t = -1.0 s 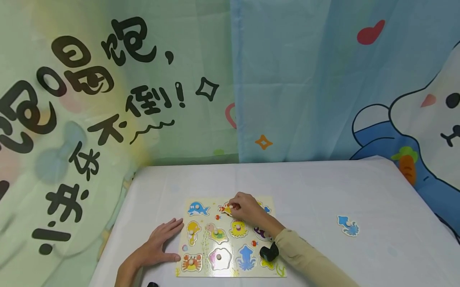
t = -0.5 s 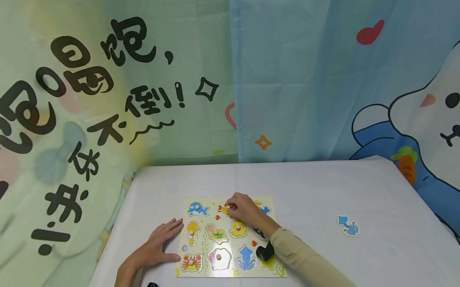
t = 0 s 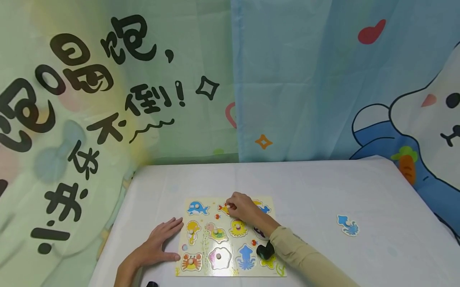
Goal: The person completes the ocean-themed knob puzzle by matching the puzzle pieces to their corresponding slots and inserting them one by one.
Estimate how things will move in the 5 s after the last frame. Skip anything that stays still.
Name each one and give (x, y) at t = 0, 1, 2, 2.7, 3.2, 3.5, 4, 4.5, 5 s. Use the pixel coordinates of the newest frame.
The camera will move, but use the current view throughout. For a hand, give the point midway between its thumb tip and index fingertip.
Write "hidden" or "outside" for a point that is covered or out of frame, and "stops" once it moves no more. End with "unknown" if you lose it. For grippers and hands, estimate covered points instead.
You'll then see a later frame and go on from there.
blue squid puzzle piece: (348, 225) (348, 225) (348, 224) (346, 226) (316, 230) (295, 234) (261, 245) (246, 255) (244, 257)
right hand: (237, 205) (250, 201) (352, 220) (350, 221) (325, 227) (304, 232) (270, 243) (259, 252) (255, 253)

